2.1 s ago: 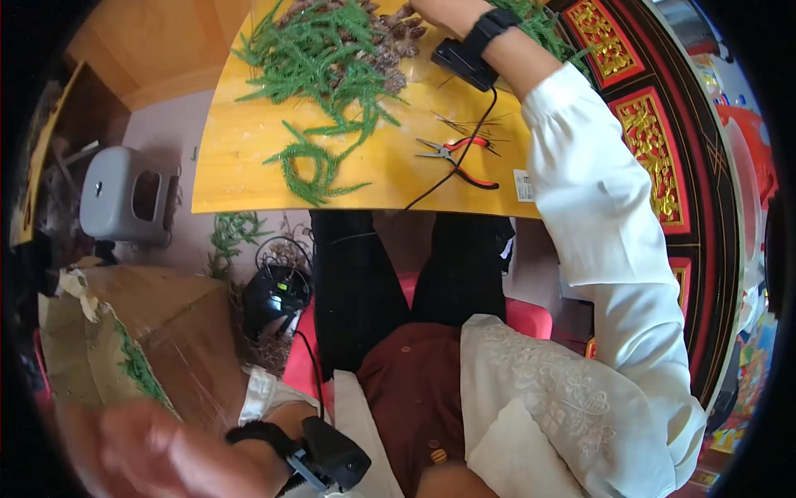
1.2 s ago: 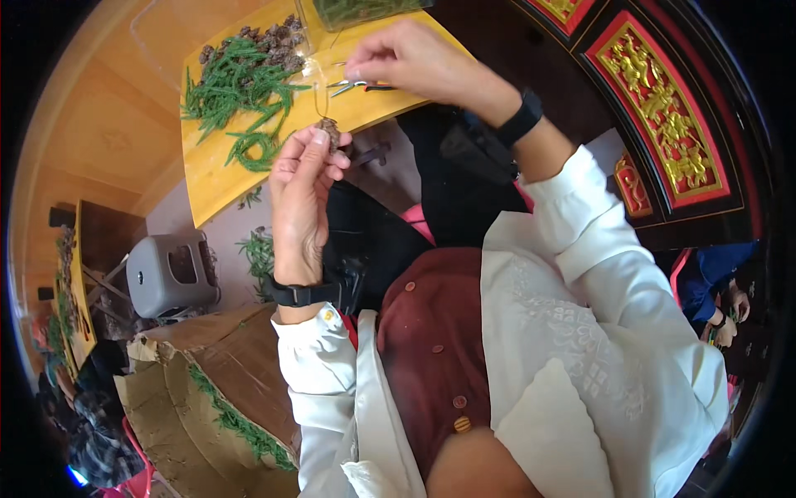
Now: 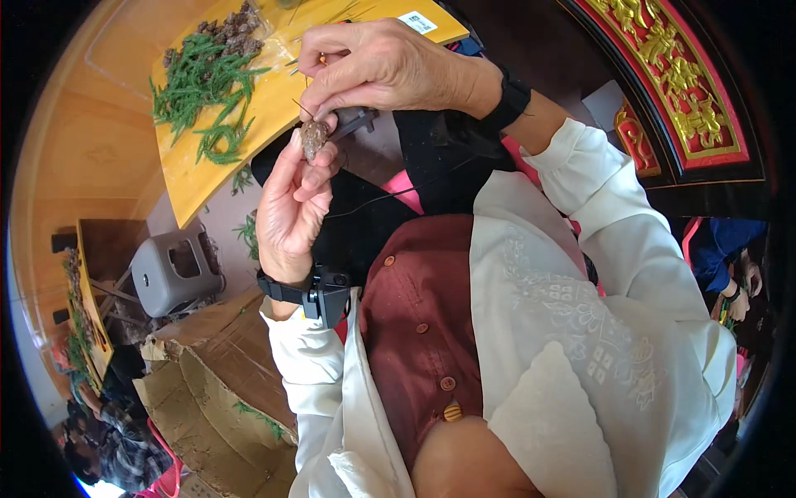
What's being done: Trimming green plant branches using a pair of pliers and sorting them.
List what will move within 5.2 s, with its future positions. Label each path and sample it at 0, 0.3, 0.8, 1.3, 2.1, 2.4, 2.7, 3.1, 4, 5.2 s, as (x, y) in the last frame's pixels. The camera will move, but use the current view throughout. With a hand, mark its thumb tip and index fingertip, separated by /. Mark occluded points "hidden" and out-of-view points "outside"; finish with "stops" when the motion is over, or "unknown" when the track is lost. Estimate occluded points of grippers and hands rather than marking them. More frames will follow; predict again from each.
small brown pine cone with wire: (313, 138) (329, 131) (328, 119) (329, 114) (377, 114) (395, 109) (429, 131) (440, 123) (448, 74) (465, 91)
small ring of green fir sprigs: (221, 141) (221, 141) (221, 141) (221, 141) (210, 130) (246, 125) (262, 147) (283, 132) (296, 82) (268, 123)
left hand: (294, 136)/(330, 122) (306, 133)/(333, 122) (315, 119)/(324, 116) (315, 119)/(326, 115) (187, 127)/(183, 129) (208, 79)/(225, 53) (307, 64)/(334, 31) (378, 47)/(391, 33) (302, 54)/(308, 50) (275, 79)/(279, 65)
right hand: (328, 108)/(311, 105) (341, 108)/(338, 99) (357, 91)/(349, 89) (328, 95)/(319, 100) (381, 87)/(367, 95) (398, 69)/(377, 80) (430, 81)/(402, 95) (443, 85)/(424, 96) (461, 46)/(438, 44) (472, 61)/(448, 60)

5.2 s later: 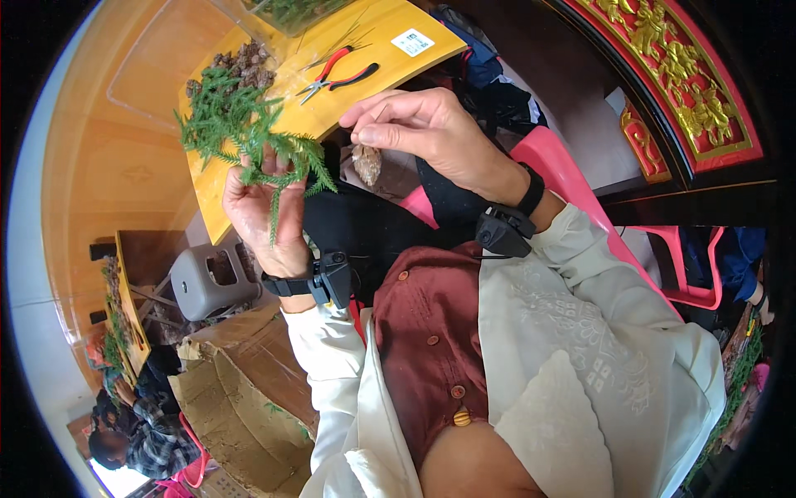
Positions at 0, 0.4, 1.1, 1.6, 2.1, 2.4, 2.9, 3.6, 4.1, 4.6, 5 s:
small brown pine cone with wire: (367, 163) (370, 164) (372, 174) (359, 169) (383, 86) (392, 124) (410, 144) hidden hidden hidden hidden
small ring of green fir sprigs: (279, 158) (295, 138) (328, 134) (321, 87) (349, 100) (367, 111) (392, 126) (403, 126) (412, 122) (417, 115) (390, 109)
left hand: (244, 166)/(246, 152) (261, 160)/(263, 148) (289, 129)/(292, 114) (300, 112)/(304, 101) (315, 113)/(321, 103) (337, 125)/(338, 110) (346, 134)/(349, 125) (356, 128)/(362, 124) (363, 126)/(364, 124) (383, 118)/(386, 116) (363, 124)/(374, 134)
right hand: (368, 136)/(352, 137) (370, 142)/(359, 142) (367, 152)/(359, 158) (347, 156)/(346, 151) (381, 68)/(375, 71) (384, 103)/(385, 104) (400, 115)/(403, 112) (408, 114)/(415, 112) (418, 112)/(422, 110) (418, 114)/(425, 112) (394, 129)/(401, 116)

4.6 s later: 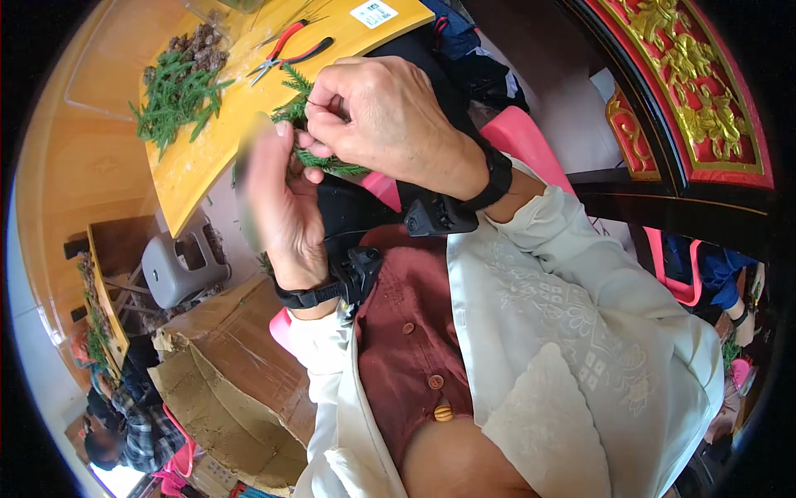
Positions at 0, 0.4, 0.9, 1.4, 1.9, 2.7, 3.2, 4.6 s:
small brown pine cone with wire: hidden hidden (262, 154) (274, 155) (286, 157) hidden hidden hidden
small ring of green fir sprigs: (305, 127) (268, 126) (251, 145) (240, 157) (291, 142) (246, 198) (228, 237) outside
left hand: (275, 128)/(282, 123) (250, 139)/(265, 151) (232, 147)/(252, 150) (253, 146)/(250, 133) (267, 135)/(268, 121) (246, 186)/(245, 169) (199, 233)/(199, 212) unknown
right hand: (323, 116)/(334, 111) (285, 144)/(293, 126) (262, 159)/(256, 135) (271, 153)/(258, 116) (281, 102)/(279, 96) (228, 180)/(223, 167) unknown

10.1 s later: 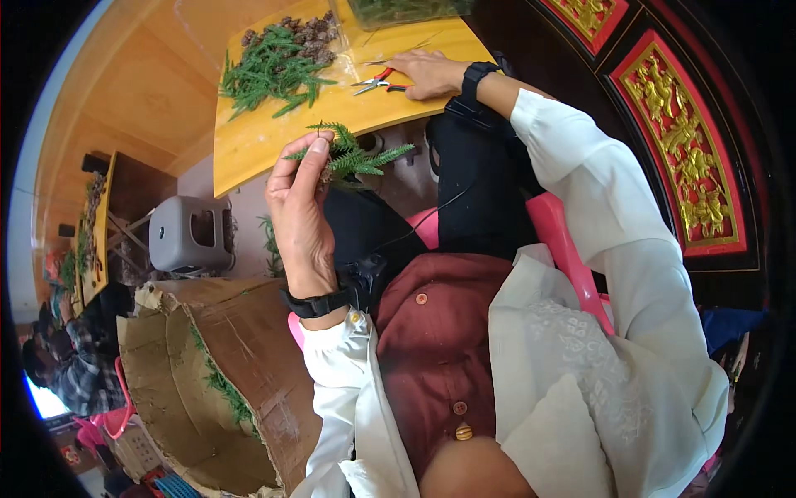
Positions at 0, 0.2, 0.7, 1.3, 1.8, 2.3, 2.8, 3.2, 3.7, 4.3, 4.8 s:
small brown pine cone with wire: (325, 178) (336, 180) (328, 167) (344, 162) (355, 169) (367, 176) (345, 196) (348, 211) (347, 208) (357, 204) (360, 200)
small ring of green fir sprigs: (346, 157) (358, 159) (353, 150) (361, 140) (404, 148) (382, 152) (368, 173) (377, 185) (372, 180) (371, 175) (374, 173)
red and black needle-nose pliers: (383, 82) (382, 80) (380, 77) (361, 61) (378, 111) (395, 123) (395, 127) (390, 125) (396, 131) (397, 137) (393, 138)
left hand: (316, 143)/(317, 134) (328, 142)/(329, 132) (316, 136)/(312, 125) (338, 137)/(336, 128) (395, 144)/(393, 136) (356, 142)/(358, 132) (330, 161)/(332, 146) (339, 173)/(341, 157) (337, 168)/(338, 151) (347, 168)/(347, 160) (351, 166)/(349, 159)
right hand: (405, 92)/(392, 62) (408, 90)/(384, 68) (406, 76)/(400, 67) (391, 58)/(390, 60) (399, 110)/(378, 110) (422, 148)/(423, 141) (440, 166)/(412, 128) (440, 159)/(408, 128) (442, 180)/(421, 149) (445, 187)/(423, 155) (442, 186)/(424, 157)

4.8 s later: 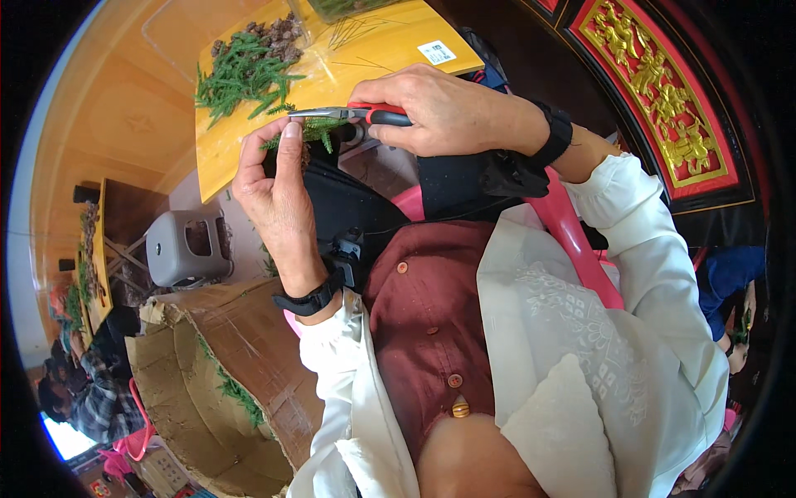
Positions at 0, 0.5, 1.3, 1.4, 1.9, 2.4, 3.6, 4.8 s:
small ring of green fir sprigs: (315, 129) (319, 129) (330, 149) (327, 145) (311, 142) (321, 141) (321, 151) (323, 142)
red and black needle-nose pliers: (358, 113) (361, 114) (341, 105) (320, 110) (340, 108) (349, 112) (342, 122) (352, 111)
left hand: (292, 126)/(292, 123) (295, 128)/(296, 126) (294, 130)/(301, 125) (294, 131)/(300, 126) (278, 130)/(280, 120) (286, 128)/(294, 124) (274, 139)/(276, 135) (287, 142)/(290, 125)
right hand: (380, 132)/(363, 110) (379, 133)/(365, 109) (372, 110)/(360, 89) (365, 108)/(346, 88) (370, 126)/(348, 111) (373, 137)/(358, 132) (361, 136)/(346, 117) (368, 133)/(358, 116)

